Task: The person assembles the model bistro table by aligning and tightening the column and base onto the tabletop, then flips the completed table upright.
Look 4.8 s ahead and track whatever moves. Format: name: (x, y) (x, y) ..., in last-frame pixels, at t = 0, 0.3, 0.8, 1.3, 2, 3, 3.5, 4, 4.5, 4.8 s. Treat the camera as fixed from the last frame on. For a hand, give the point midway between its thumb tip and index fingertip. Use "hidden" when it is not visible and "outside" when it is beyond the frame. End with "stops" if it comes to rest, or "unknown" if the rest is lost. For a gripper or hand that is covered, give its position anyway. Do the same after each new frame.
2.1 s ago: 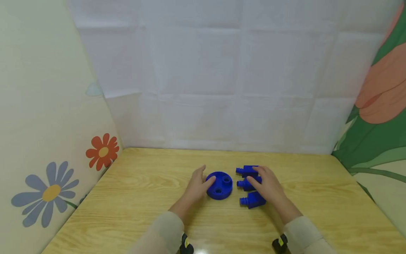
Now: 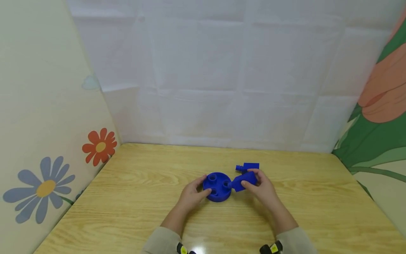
blue threaded table leg: (244, 182) (240, 178) (236, 175) (233, 175) (230, 176) (231, 179) (229, 180) (227, 181) (225, 179) (224, 178)
right hand: (231, 175) (226, 171) (220, 168) (216, 167) (217, 168) (221, 171) (216, 175) (218, 175) (210, 173) (211, 170)

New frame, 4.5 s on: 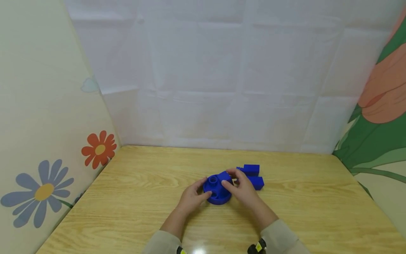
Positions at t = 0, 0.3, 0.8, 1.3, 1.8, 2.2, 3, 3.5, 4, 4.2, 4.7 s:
right hand: (211, 175) (211, 172) (211, 170) (212, 168) (218, 171) (218, 171) (220, 174) (219, 174) (220, 174) (220, 175) (235, 173)

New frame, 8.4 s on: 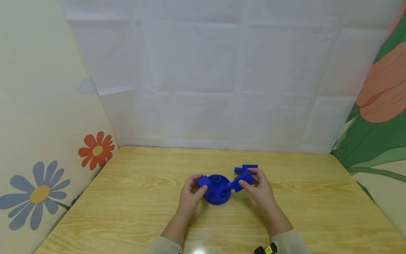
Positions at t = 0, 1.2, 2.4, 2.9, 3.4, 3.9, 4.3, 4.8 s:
blue threaded table leg: (242, 182) (223, 179) (226, 179) (227, 179) (229, 180) (230, 182) (230, 184) (229, 186)
right hand: (230, 175) (206, 175) (211, 172) (216, 173) (218, 175) (220, 177) (222, 181) (217, 181)

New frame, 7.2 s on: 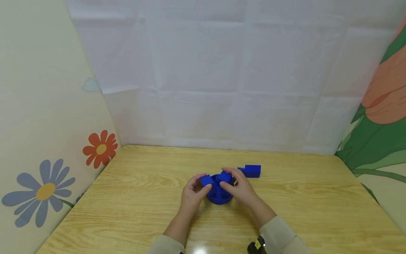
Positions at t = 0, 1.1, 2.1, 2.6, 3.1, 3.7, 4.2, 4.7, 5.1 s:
left hand: (196, 179) (196, 179) (197, 179) (197, 179) (197, 179) (196, 178) (196, 178) (191, 172) (191, 169)
right hand: (208, 174) (217, 174) (220, 177) (222, 181) (220, 181) (218, 179) (219, 179) (215, 183) (212, 186)

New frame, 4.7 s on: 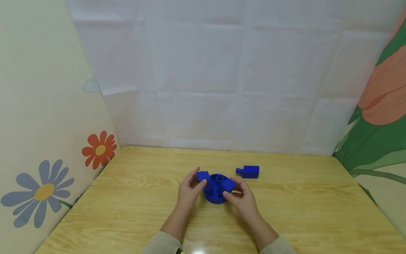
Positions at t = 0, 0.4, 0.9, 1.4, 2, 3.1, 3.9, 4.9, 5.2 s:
blue threaded table leg: (205, 180) (206, 177) (206, 176) (206, 175) (207, 174) (213, 173) (217, 173) stops
blue threaded table leg: (227, 186) (224, 188) (221, 189) (220, 189) (220, 189) (208, 187) stops
blue threaded table leg: (249, 171) (249, 171) (249, 171) (249, 171) (249, 172) (249, 171) (239, 178) (230, 179) (231, 180)
left hand: (190, 173) (189, 169) (188, 175) (208, 184) (210, 183) (196, 183) stops
right hand: (214, 183) (211, 187) (226, 178) (241, 171) (241, 168) (238, 173) (226, 171) (217, 172) (217, 174)

